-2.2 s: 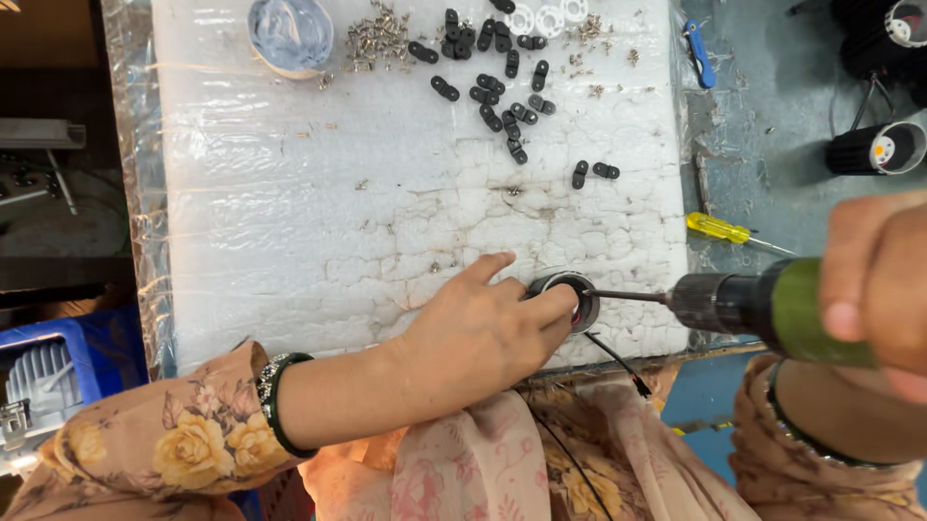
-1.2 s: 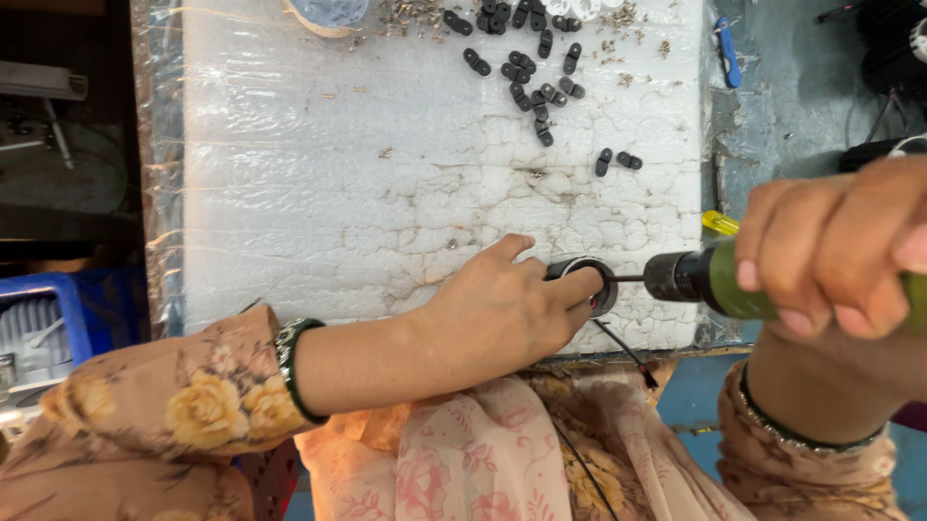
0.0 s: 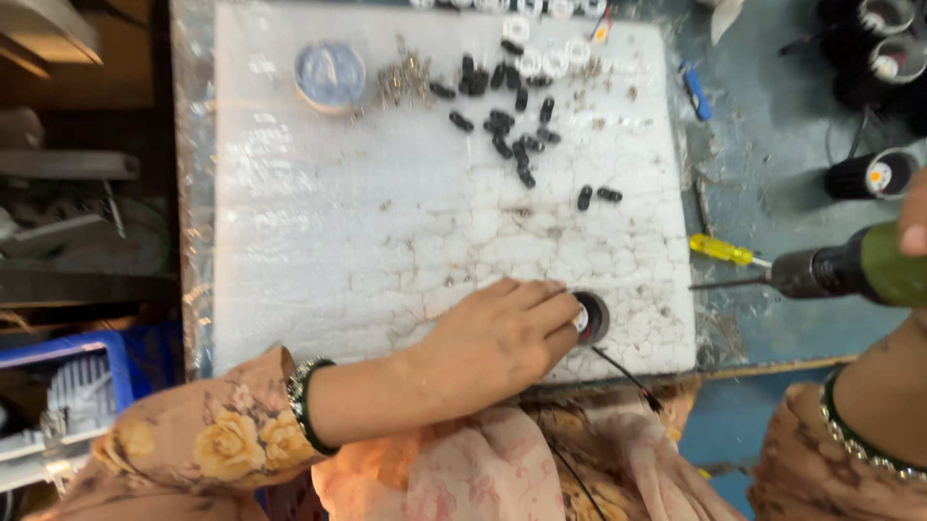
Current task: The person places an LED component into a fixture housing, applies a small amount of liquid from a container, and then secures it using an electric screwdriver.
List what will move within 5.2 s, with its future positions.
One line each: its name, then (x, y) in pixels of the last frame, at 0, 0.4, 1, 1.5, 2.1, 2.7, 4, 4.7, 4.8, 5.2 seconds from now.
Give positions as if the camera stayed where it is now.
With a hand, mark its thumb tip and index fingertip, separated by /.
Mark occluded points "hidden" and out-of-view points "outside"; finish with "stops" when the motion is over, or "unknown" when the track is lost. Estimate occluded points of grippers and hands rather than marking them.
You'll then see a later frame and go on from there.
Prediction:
green electric screwdriver: (866, 266) (872, 292) outside outside outside outside (922, 307) (882, 259) (886, 260) outside
black LED housing with cable: (584, 318) (582, 316) (561, 318) (594, 291) (589, 277) (591, 312) stops
left hand: (547, 352)/(555, 337) (559, 354)/(601, 316) (600, 357)/(581, 265) (566, 332)/(662, 269) (582, 338)/(649, 240) (592, 228)/(615, 166) (575, 101)/(572, 92) (574, 143)/(578, 135) (574, 153)/(576, 151) (578, 169)/(575, 169)
right hand: (892, 308)/outside outside outside outside outside outside outside (912, 238)/outside (894, 266)/outside outside

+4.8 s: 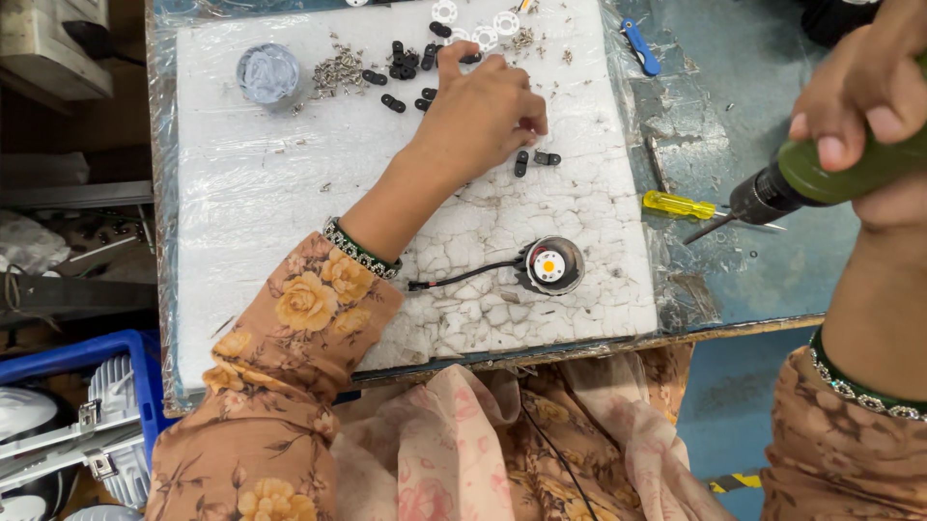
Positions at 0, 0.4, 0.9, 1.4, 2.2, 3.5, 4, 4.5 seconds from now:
green electric screwdriver: (829, 168) outside (847, 6) (703, 36) outside outside outside outside
left hand: (532, 135)/(533, 133) (541, 150)/(538, 151) (513, 178)/(519, 159) (495, 216)/(494, 187) (496, 221)/(482, 158) (547, 180)/(558, 128) (553, 182)/(566, 128) (556, 183)/(570, 129)
right hand: (835, 172)/(908, 134) outside/(876, 90) outside outside/(655, 21) outside outside outside outside

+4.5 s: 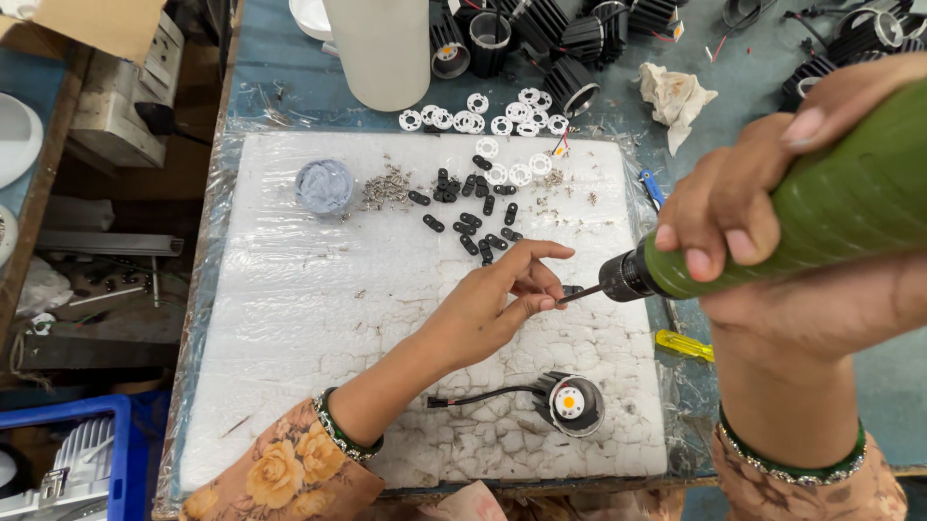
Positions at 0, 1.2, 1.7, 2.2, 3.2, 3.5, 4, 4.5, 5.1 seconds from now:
green electric screwdriver: (800, 214) (816, 243) (786, 239) (733, 250) (721, 251) (714, 255) (752, 311) (724, 335) (704, 335)
black LED housing with cable: (569, 402) (569, 402) (569, 402) (569, 402) (569, 402) (569, 402) (562, 364) stops
small metal screw: hidden hidden (559, 305) (555, 300) (552, 302) (558, 305) (586, 350) (566, 354) (560, 355)
left hand: (550, 299)/(568, 253) (517, 328)/(514, 320) (550, 303)/(550, 289) (550, 304)/(555, 274) (557, 318)/(565, 263) (551, 338)/(562, 271) (553, 416)/(589, 340) (553, 404)/(575, 341) (552, 403)/(574, 340)
right hand: outside/(775, 167) outside/(781, 231) outside/(785, 209) (866, 250)/(769, 218) (780, 269)/(773, 250) (765, 281)/(779, 265) (764, 338)/(811, 336) (735, 368)/(805, 377) (734, 366)/(781, 362)

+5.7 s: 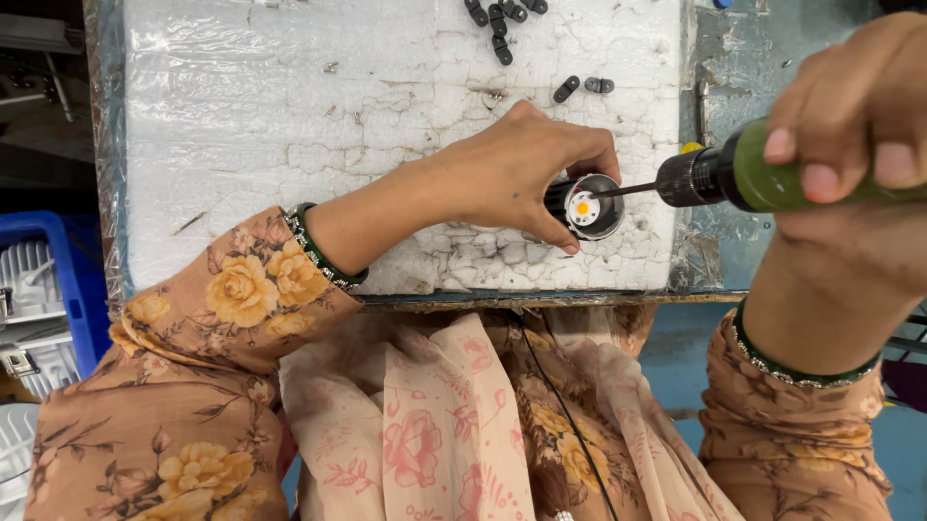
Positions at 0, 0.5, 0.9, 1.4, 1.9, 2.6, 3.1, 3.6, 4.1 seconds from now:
green electric screwdriver: (775, 166) (773, 162) (770, 170) (777, 165) (870, 106) outside (898, 79) (781, 185) (770, 180)
left hand: (569, 255)/(605, 181) (569, 260)/(606, 186) (570, 260)/(605, 189) (571, 258)/(604, 185) (580, 271)/(602, 161) (583, 261)/(599, 177) (582, 267)/(596, 184) (593, 263)/(580, 165) (591, 262)/(573, 165)
right hand: (907, 142)/(903, 174) (908, 143)/(911, 166) outside/(916, 178) outside/(905, 172) (916, 106)/(912, 46) outside/(853, 49) outside/(865, 74) (868, 215)/(921, 213) outside/(919, 191)

